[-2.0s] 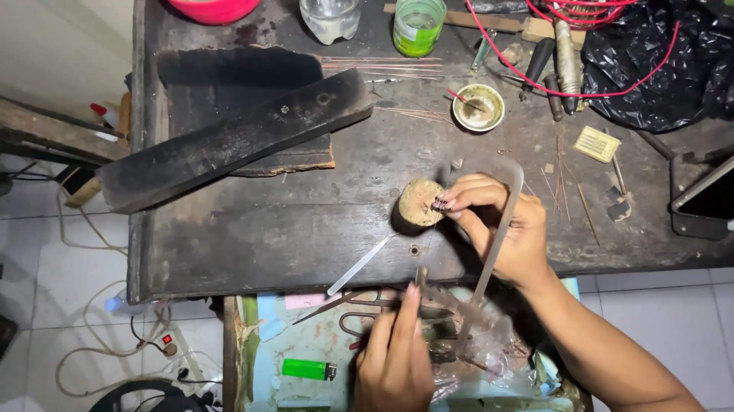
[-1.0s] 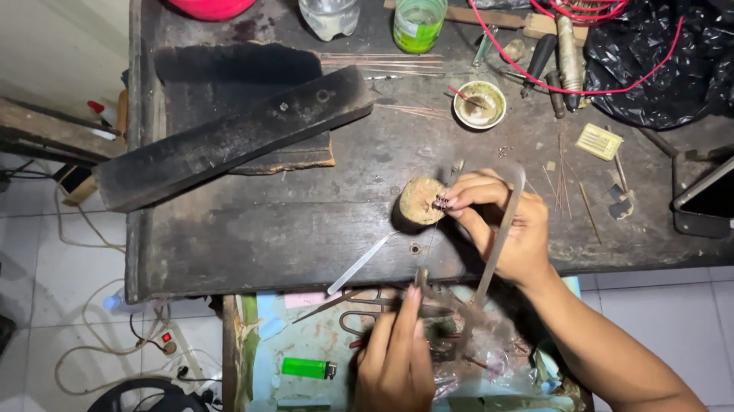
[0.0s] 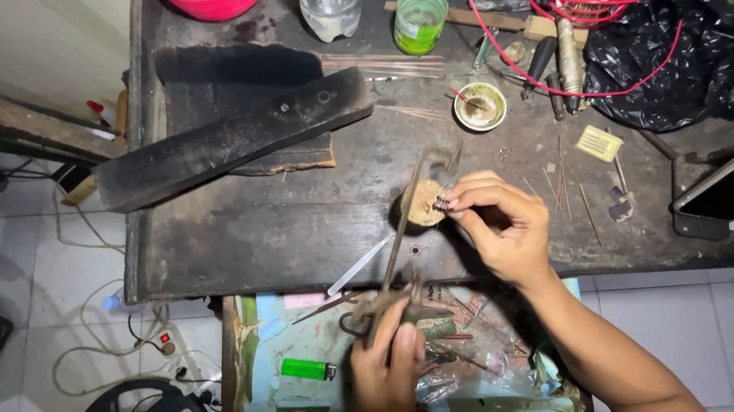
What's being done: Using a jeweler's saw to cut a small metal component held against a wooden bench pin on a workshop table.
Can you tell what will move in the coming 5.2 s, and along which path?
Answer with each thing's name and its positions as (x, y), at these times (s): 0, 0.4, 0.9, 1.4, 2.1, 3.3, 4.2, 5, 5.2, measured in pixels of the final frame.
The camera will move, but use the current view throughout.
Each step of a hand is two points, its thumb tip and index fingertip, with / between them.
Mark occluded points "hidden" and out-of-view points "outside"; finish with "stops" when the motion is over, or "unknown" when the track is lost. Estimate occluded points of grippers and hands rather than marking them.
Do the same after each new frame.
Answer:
jeweler's saw: (396, 250) (375, 239) (374, 239) (372, 239) (371, 255) (486, 252) (501, 244) stops
left hand: (405, 327)/(417, 303) (404, 314)/(415, 280) (401, 324)/(410, 288) (399, 324)/(406, 286) (398, 333)/(405, 299) (418, 320)/(414, 286) (426, 309)/(424, 275) (426, 304)/(423, 266) (427, 306)/(423, 268)

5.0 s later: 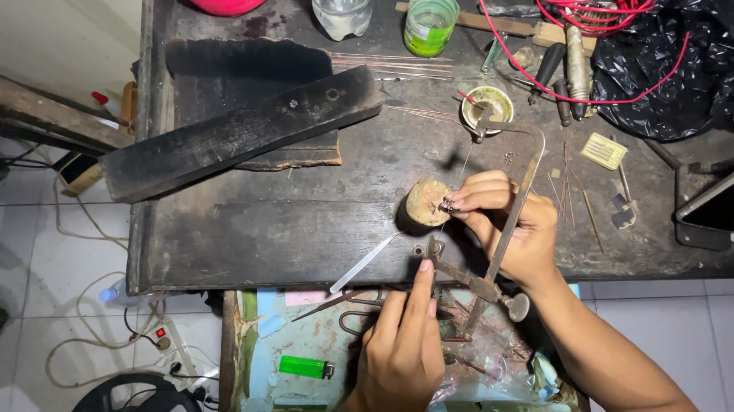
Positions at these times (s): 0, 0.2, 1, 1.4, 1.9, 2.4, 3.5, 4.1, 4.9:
jeweler's saw: (503, 240) (504, 241) (492, 252) (493, 263) (497, 268) (499, 264) (497, 267) (495, 258) (381, 255)
left hand: (428, 302)/(426, 264) (428, 305)/(427, 266) (416, 318)/(419, 280) (410, 327)/(411, 293) (411, 334)/(413, 301) (419, 329)/(416, 305) (404, 335)/(409, 306) (416, 316)/(418, 282) (399, 336)/(405, 304)

